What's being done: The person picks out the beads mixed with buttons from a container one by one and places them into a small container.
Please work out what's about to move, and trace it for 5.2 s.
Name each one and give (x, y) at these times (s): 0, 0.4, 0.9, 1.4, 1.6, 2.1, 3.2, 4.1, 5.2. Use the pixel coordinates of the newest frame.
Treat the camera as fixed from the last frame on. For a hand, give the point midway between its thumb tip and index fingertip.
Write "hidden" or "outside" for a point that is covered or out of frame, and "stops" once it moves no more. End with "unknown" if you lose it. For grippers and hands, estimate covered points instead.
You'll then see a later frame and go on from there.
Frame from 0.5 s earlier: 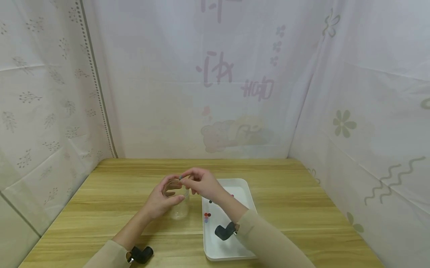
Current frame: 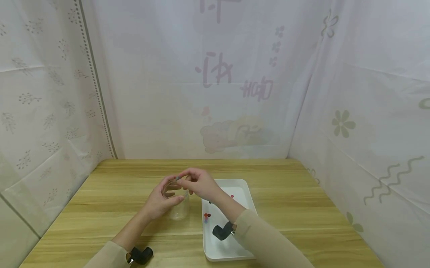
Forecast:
right hand: (184, 181) (183, 181) (191, 178) (202, 176) (206, 176) (214, 174) (219, 180) (222, 189) (221, 191)

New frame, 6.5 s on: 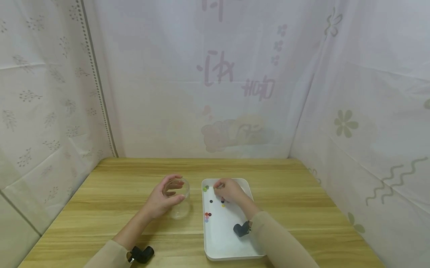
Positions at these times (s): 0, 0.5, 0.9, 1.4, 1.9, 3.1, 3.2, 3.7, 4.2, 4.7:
pale green bead: (215, 188) (214, 186) (212, 182) (212, 179) (211, 177) (198, 172) (196, 172) (190, 171) (184, 172) (181, 173)
right hand: (222, 191) (221, 189) (219, 185) (219, 182) (217, 179) (205, 174) (203, 174) (196, 173) (191, 175) (187, 176)

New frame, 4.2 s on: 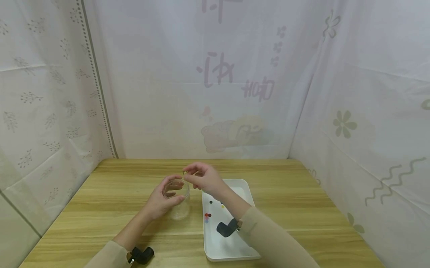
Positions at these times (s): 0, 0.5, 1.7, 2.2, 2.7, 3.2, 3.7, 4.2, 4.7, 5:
right hand: (191, 175) (187, 177) (195, 174) (206, 173) (214, 176) (214, 184) (212, 191) stops

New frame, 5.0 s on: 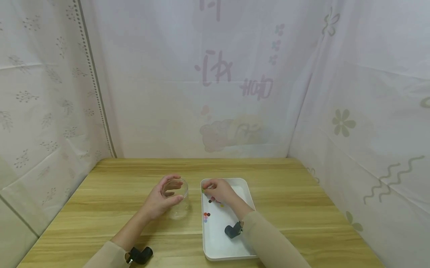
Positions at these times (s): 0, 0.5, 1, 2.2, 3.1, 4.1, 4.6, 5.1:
yellow-green bead: (204, 189) (204, 189) (204, 189) (206, 182) (205, 176) (197, 172) (191, 173) (183, 175)
right hand: (212, 191) (211, 192) (211, 192) (213, 184) (212, 179) (203, 174) (197, 175) (190, 177)

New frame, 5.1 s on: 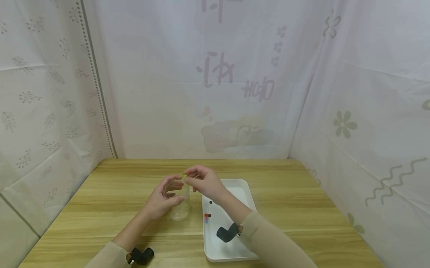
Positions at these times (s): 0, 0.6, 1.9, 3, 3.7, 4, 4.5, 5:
right hand: (191, 178) (186, 181) (199, 175) (216, 182) (214, 190) (215, 191) (214, 193) (213, 194)

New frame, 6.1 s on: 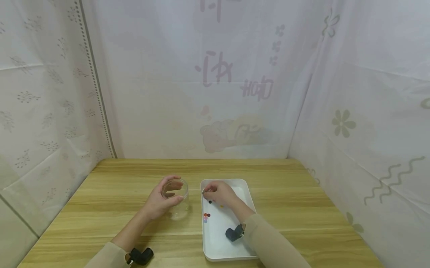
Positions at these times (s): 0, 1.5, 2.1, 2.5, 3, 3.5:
gray-green bead: (203, 192) (205, 179) (201, 176) (199, 175) (195, 172) (190, 171)
right hand: (212, 195) (212, 181) (208, 179) (206, 177) (202, 174) (197, 173)

